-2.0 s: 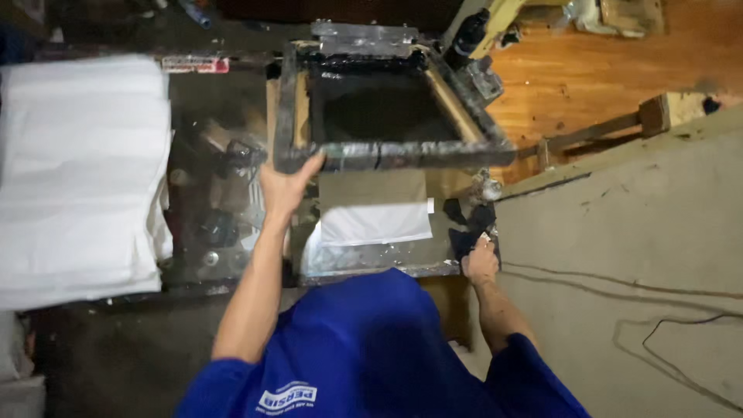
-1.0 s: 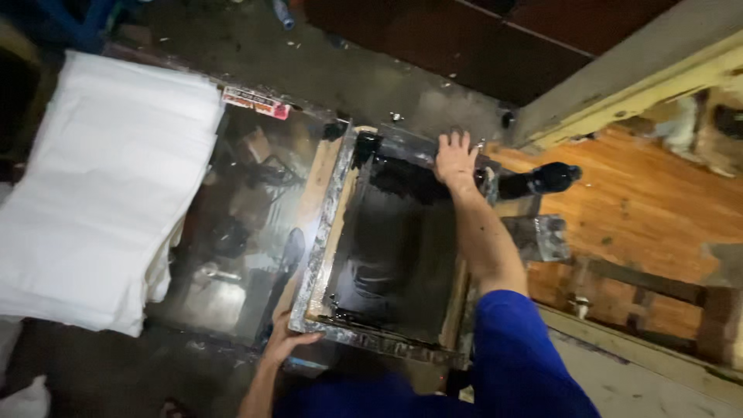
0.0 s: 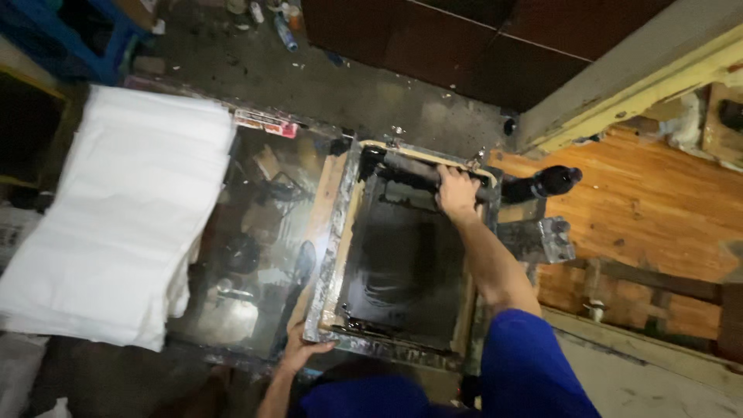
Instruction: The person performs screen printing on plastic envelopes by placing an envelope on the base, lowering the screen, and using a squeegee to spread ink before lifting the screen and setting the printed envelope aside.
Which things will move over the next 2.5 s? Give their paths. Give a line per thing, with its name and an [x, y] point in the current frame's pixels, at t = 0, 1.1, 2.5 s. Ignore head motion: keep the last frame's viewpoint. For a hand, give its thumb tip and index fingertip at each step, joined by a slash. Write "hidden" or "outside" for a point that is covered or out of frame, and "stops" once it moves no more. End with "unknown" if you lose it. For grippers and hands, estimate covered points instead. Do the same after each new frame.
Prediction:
black inky squeegee: [430, 180] [438, 179] [383, 305]
left hand: [336, 346]/[335, 325] [337, 346]/[334, 328] [330, 338]/[309, 329]
right hand: [439, 193]/[441, 174] [425, 192]/[441, 163] [407, 284]/[408, 265]

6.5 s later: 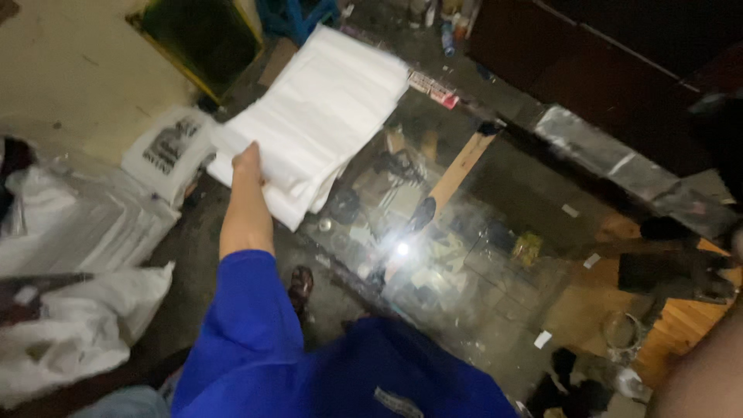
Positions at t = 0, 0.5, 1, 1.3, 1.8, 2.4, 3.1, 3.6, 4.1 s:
ink-stained screen printing frame: hidden [656, 174] [666, 201] [662, 197] [674, 178] [666, 183] [643, 173] [618, 231] [528, 244]
black inky squeegee: hidden outside outside outside outside outside outside [720, 240] [575, 194]
bunch of blank white plastic envelopes: [304, 122] [321, 63] [264, 190] hidden outside [570, 306] [594, 294] [560, 313] [560, 313]
left hand: [257, 167]/[250, 163] [295, 48]/[280, 51] [180, 189]/[177, 185] [416, 290]/[419, 300] [551, 282]/[570, 288] [471, 344]/[476, 343] [470, 282]/[449, 256] [461, 266]/[454, 253] [434, 304]/[431, 276]

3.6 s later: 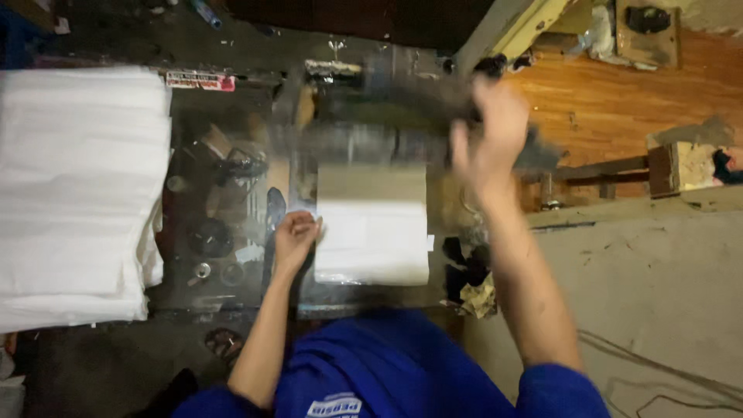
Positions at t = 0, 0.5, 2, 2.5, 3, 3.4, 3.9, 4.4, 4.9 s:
ink-stained screen printing frame: [401, 122] [366, 167] [375, 157] [375, 157] [374, 158] [374, 158] [363, 171] [363, 162] [357, 167]
black inky squeegee: [447, 95] [377, 101] [406, 207] [404, 209] [401, 210] [398, 212] [377, 128] [372, 235] [369, 104]
translucent plastic envelope: hidden hidden hidden [359, 156] [235, 192] [84, 185] [84, 185] hidden hidden
left hand: [318, 223]/[307, 215] [320, 267]/[305, 245] [325, 242]/[301, 230] [335, 242]/[332, 241] [148, 254]/[163, 218] [321, 265]/[303, 248] [319, 269]/[304, 257] [312, 264]/[285, 259] [313, 262]/[295, 254]
right hand: [456, 121]/[468, 90] [379, 124]/[376, 94] [418, 225]/[410, 191] unknown

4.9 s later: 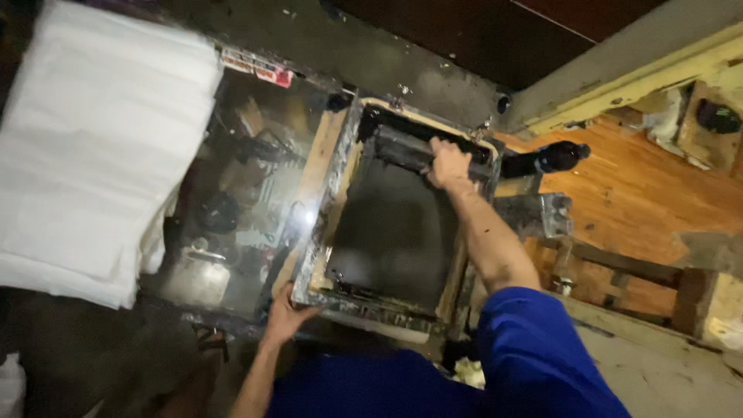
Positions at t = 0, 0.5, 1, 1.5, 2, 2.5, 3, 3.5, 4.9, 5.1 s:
ink-stained screen printing frame: [397, 218] [419, 223] [491, 161] [480, 225] [404, 214] [393, 219] [413, 225] [480, 172] [397, 208] [394, 208]
black inky squeegee: [430, 157] [437, 304] [625, 147] [543, 203] [392, 290] [433, 150] [417, 306] [597, 153] [421, 155] [429, 145]
translucent plastic envelope: hidden hidden [397, 244] [223, 212] [35, 411] hidden hidden hidden hidden hidden
translucent plastic envelope: hidden hidden hidden hidden hidden hidden hidden [397, 247] [173, 152] [173, 152]
left hand: [323, 307]/[307, 291] [338, 307]/[318, 290] [339, 282]/[335, 272] [188, 250]/[174, 217] [318, 303]/[297, 289] [317, 297]/[298, 284] [327, 306]/[307, 289] [359, 287]/[354, 286] [299, 279]/[297, 283] [289, 278]/[295, 286]
right hand: [432, 176]/[435, 152] [444, 323]/[446, 299] [611, 173]/[654, 131] [549, 262]/[592, 226] [393, 303]/[399, 270] [425, 162]/[432, 140] [418, 325]/[427, 299] [593, 195]/[632, 146] [424, 175]/[428, 152] [424, 159]/[434, 137]

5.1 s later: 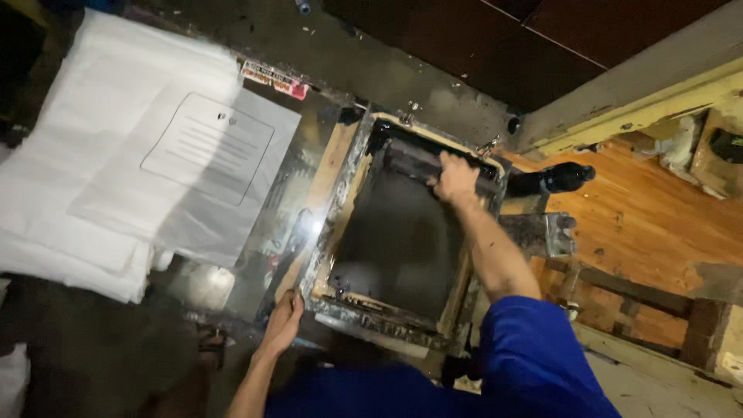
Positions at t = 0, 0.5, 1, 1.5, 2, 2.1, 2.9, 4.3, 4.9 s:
ink-stained screen printing frame: [404, 232] [426, 239] [504, 182] [495, 208] [412, 232] [412, 232] [412, 232] hidden [403, 236]
black inky squeegee: [439, 172] [444, 301] [620, 149] [598, 199] [398, 301] [395, 304] [391, 303] hidden [390, 303]
translucent plastic envelope: hidden hidden [416, 269] [225, 256] [170, 305] [170, 305] hidden hidden hidden
translucent plastic envelope: hidden hidden hidden hidden hidden hidden hidden [246, 211] [221, 209]
left hand: [299, 297]/[305, 305] [318, 304]/[317, 299] [355, 297]/[352, 292] [140, 243]/[141, 214] [320, 314]/[305, 305] [313, 304]/[303, 295] [286, 292]/[300, 289] [149, 241]/[151, 211] [318, 318]/[299, 302]
right hand: [434, 185]/[444, 164] [449, 334]/[464, 309] [605, 170]/[653, 132] [557, 205]/[611, 170] [395, 316]/[405, 281] [394, 314]/[399, 287] [393, 310]/[401, 282] unknown

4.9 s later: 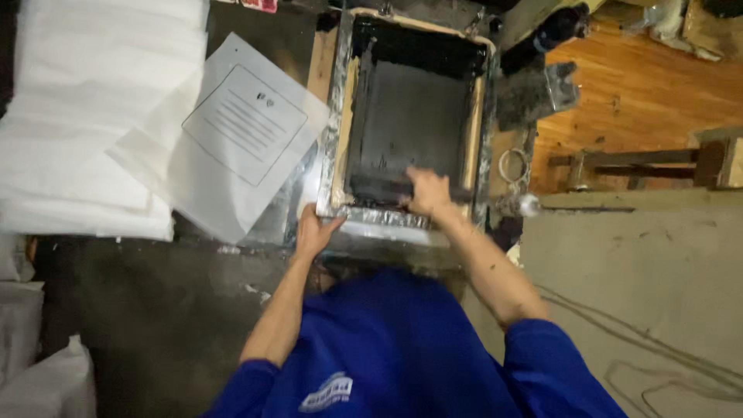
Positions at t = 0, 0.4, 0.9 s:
ink-stained screen printing frame: [409, 122] [409, 116] [425, 108]
black inky squeegee: [409, 192] [429, 51] [448, 172]
left hand: [344, 217]/[322, 209] [343, 208]/[324, 199] [349, 192]/[331, 170]
right hand: [408, 201]/[406, 175] [427, 74]/[429, 44] [453, 191]/[459, 159]

